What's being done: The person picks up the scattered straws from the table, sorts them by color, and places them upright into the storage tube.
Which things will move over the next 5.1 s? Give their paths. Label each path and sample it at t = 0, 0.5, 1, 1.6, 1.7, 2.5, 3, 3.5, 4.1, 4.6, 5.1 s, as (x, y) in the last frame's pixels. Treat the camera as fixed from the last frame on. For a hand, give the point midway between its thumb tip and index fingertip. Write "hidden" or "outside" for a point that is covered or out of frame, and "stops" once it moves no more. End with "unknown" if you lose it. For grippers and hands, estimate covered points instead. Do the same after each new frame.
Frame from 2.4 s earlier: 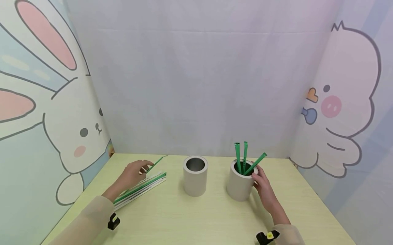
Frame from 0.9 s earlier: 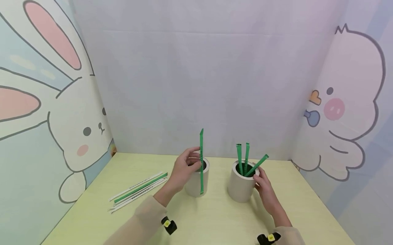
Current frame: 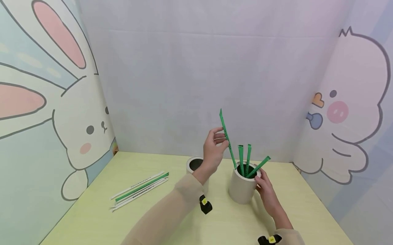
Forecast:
green wrapped straw: (228, 140) (234, 146) (236, 156) (238, 162) stops
green wrapped straw: (143, 187) (143, 187) (143, 187) (143, 187) (143, 187) (143, 187) (143, 187) (147, 185) (146, 184) (147, 178) (157, 171)
left hand: (227, 135) (233, 141) (236, 154) (219, 147) (212, 146) (162, 167) (146, 185) (144, 187) (145, 185) (147, 178) (156, 171)

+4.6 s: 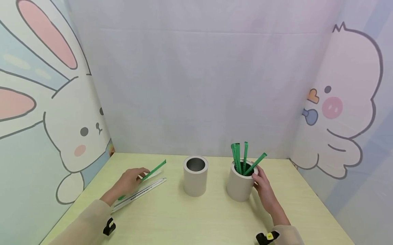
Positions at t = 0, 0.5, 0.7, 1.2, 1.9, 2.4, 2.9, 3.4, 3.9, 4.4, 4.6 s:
green wrapped straw: (144, 179) (153, 172) (161, 173) (187, 169) (223, 147) (230, 138) (233, 148) (236, 153) (234, 159) stops
left hand: (143, 179) (153, 172) (160, 173) (187, 170) (224, 146) (231, 136) (234, 146) (236, 152) (228, 150) (211, 151) (202, 152)

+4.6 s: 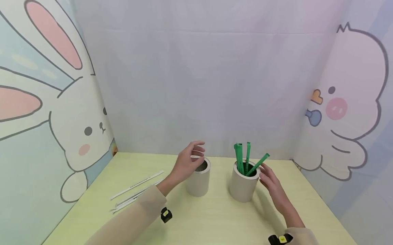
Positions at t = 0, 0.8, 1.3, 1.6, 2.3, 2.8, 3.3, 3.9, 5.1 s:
left hand: (204, 152) (169, 151) (155, 158) (154, 164) (153, 167) (152, 168) (151, 169) (149, 172) (137, 184)
right hand: (263, 169) (274, 156) (249, 154) (229, 158) (213, 165) (209, 165) stops

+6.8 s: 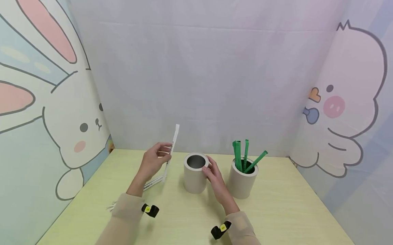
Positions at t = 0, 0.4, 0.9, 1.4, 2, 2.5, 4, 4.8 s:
white wrapped straw: (171, 152) (175, 139) (179, 132) (188, 142) (188, 146) (191, 154) stops
white wrapped straw: (137, 191) (137, 191) (137, 191) (137, 191) (137, 191) hidden hidden (145, 189)
white wrapped straw: (136, 191) (136, 191) (136, 191) (136, 191) (136, 191) hidden hidden (152, 181)
left hand: (170, 152) (174, 139) (178, 132) (186, 141) (187, 146) (174, 147) (143, 192) (143, 193)

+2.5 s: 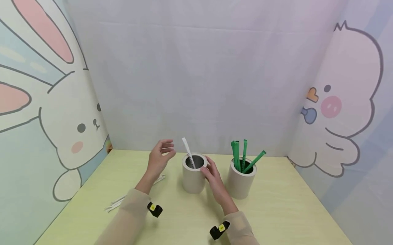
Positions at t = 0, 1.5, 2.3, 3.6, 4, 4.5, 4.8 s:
white wrapped straw: (138, 193) (138, 193) (143, 191) (158, 181) (166, 167) (171, 143) (172, 134)
white wrapped straw: hidden hidden (144, 190) (156, 185) (164, 176) (160, 181) (160, 181)
white wrapped straw: hidden hidden (150, 182) hidden hidden (141, 186) (141, 186)
left hand: (173, 147) (141, 192) (141, 194) (160, 177) (166, 163) (169, 140) (170, 131)

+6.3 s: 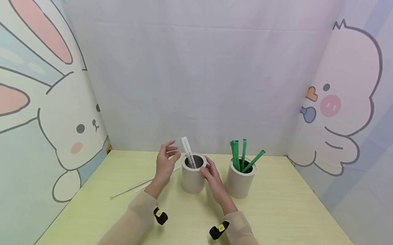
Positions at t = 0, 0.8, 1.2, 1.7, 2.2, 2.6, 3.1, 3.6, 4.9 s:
white wrapped straw: (149, 184) (149, 184) (149, 184) (149, 184) (161, 180) (160, 179) (165, 167) (168, 157) (179, 135)
left hand: (176, 148) (168, 166) (161, 177) (159, 180) (157, 183) (158, 181) (161, 169) (163, 156) (176, 136)

